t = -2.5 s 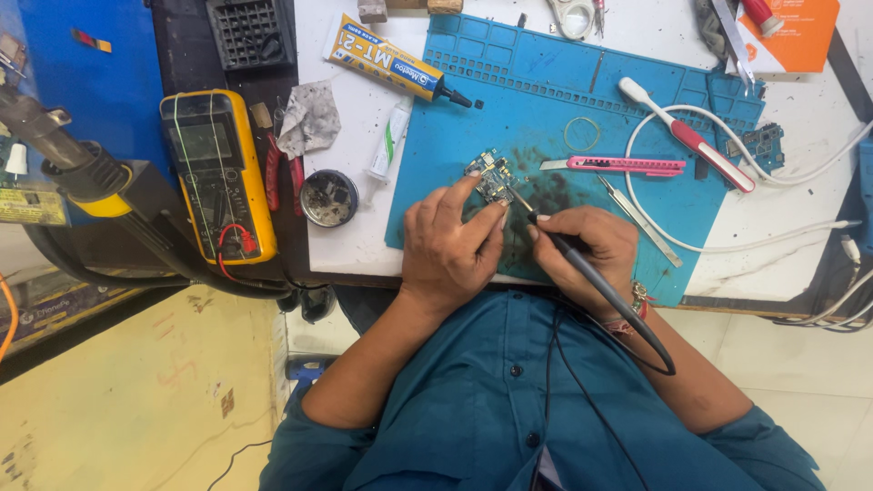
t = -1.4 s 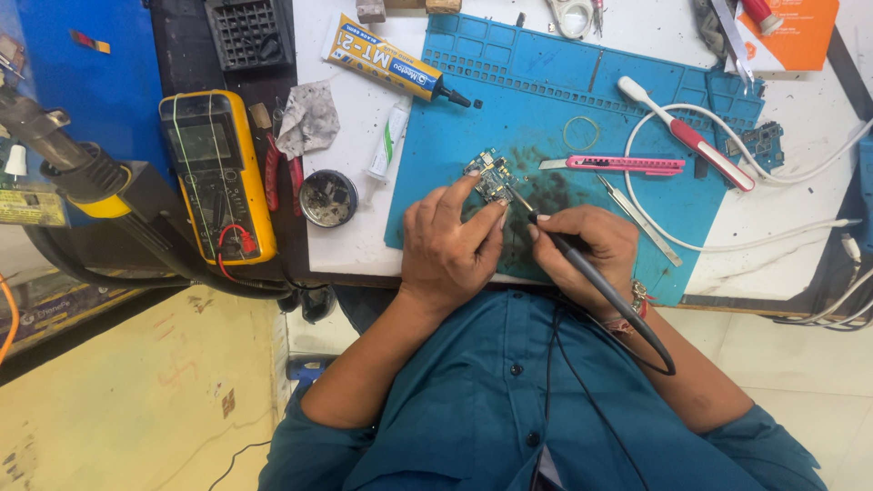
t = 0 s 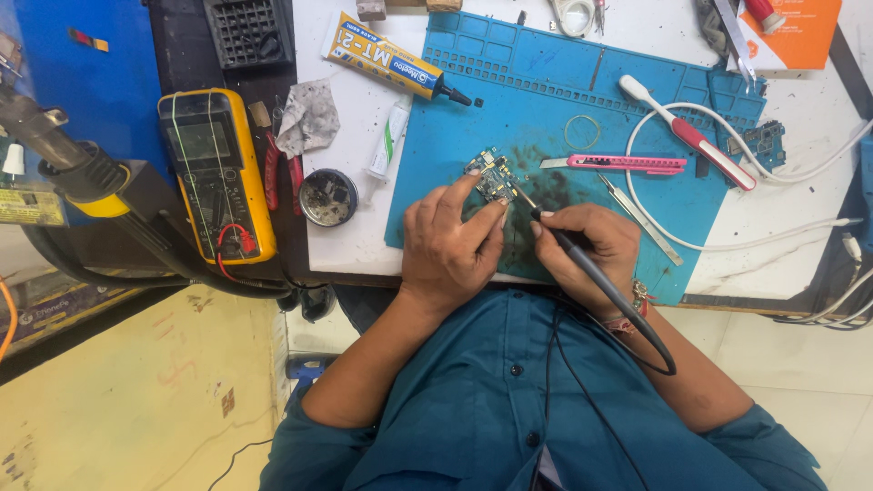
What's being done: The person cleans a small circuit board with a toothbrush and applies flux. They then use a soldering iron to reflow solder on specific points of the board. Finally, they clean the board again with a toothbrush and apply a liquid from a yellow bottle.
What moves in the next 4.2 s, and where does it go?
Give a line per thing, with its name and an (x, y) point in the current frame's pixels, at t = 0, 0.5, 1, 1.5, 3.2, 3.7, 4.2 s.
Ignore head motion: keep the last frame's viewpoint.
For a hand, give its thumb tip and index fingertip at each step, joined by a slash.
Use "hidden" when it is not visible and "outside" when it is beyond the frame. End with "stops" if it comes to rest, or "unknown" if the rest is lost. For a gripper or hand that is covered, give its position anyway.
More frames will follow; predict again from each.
left hand: (500, 224)/(500, 200) (500, 223)/(500, 201) (500, 221)/(500, 199) (500, 221)/(500, 199) (259, 268)/(245, 244) (269, 262)/(230, 246) (416, 271)/(401, 255)

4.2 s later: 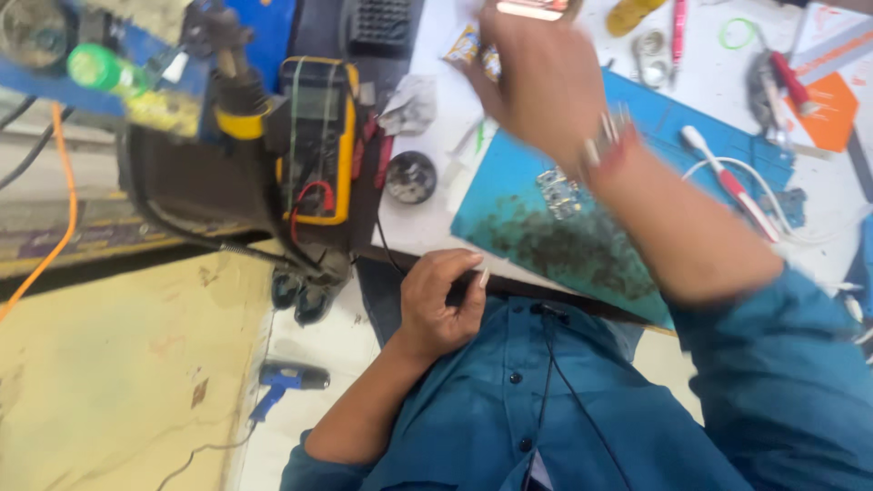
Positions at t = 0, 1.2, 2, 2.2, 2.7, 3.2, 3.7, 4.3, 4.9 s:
red and white toothbrush: (730, 183) (684, 255) (667, 271) (658, 276) (650, 279) (653, 287) (642, 268) (609, 263) (604, 254)
yellow squeeze bottle: (633, 12) (621, 0) (670, 111) (664, 135) (655, 138) (615, 51) (641, 6) stops
left hand: (480, 274)/(475, 255) (637, 41)/outside (633, 102)/(672, 63) (647, 106)/(657, 93) (641, 121)/(651, 112) (616, 75)/(623, 22) (634, 47)/outside (554, 226)/(545, 173) (552, 224)/(544, 168)
right hand: (473, 67)/(484, 37) (707, 206)/(685, 185) (666, 223)/(646, 190) (652, 227)/(630, 194) (643, 230)/(620, 197) (650, 242)/(629, 209) (619, 248)/(612, 214) (586, 255)/(570, 215) (585, 247)/(564, 210)

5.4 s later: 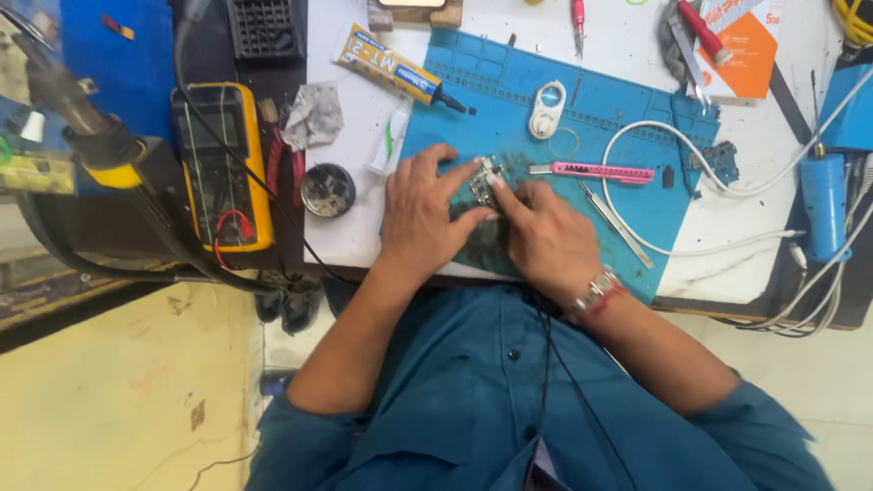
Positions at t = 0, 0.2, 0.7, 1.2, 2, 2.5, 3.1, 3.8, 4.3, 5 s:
red and white toothbrush: (535, 226) (537, 219) (560, 247) (617, 195) (564, 185) (571, 188) (590, 173) (562, 174) (579, 173) (600, 206)
small circuit board: (486, 183) (488, 181) (491, 179) (488, 182) (495, 184) (494, 184) (495, 186) (494, 187) (497, 191) (507, 189)
right hand: (516, 224)/(497, 188) (518, 220)/(499, 183) (544, 242)/(518, 203) (594, 158)/(585, 138) (535, 218)/(503, 203) (539, 215)/(509, 199) (550, 193)/(520, 181) (523, 201)/(498, 191) (536, 193)/(508, 183) (560, 222)/(539, 207)

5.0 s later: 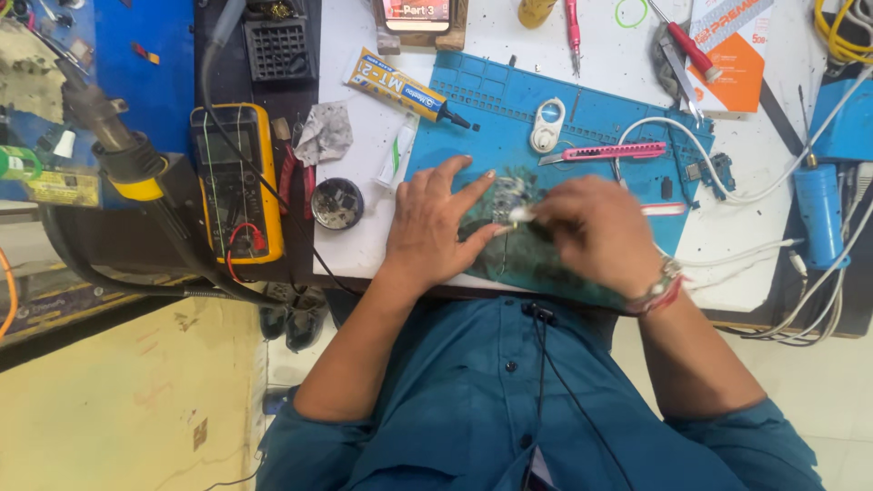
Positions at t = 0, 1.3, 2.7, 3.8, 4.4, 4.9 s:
red and white toothbrush: (597, 211) (597, 163) (597, 163) (597, 163) (597, 163) (558, 207)
yellow squeeze bottle: (537, 11) (565, 224) (563, 223) (634, 108) (531, 21) (531, 21)
right hand: (560, 231)/(539, 217) (576, 246)/(564, 206) (577, 239)/(560, 208) (616, 147)/(633, 99) (593, 82)/(598, 51) (555, 206)/(536, 182)

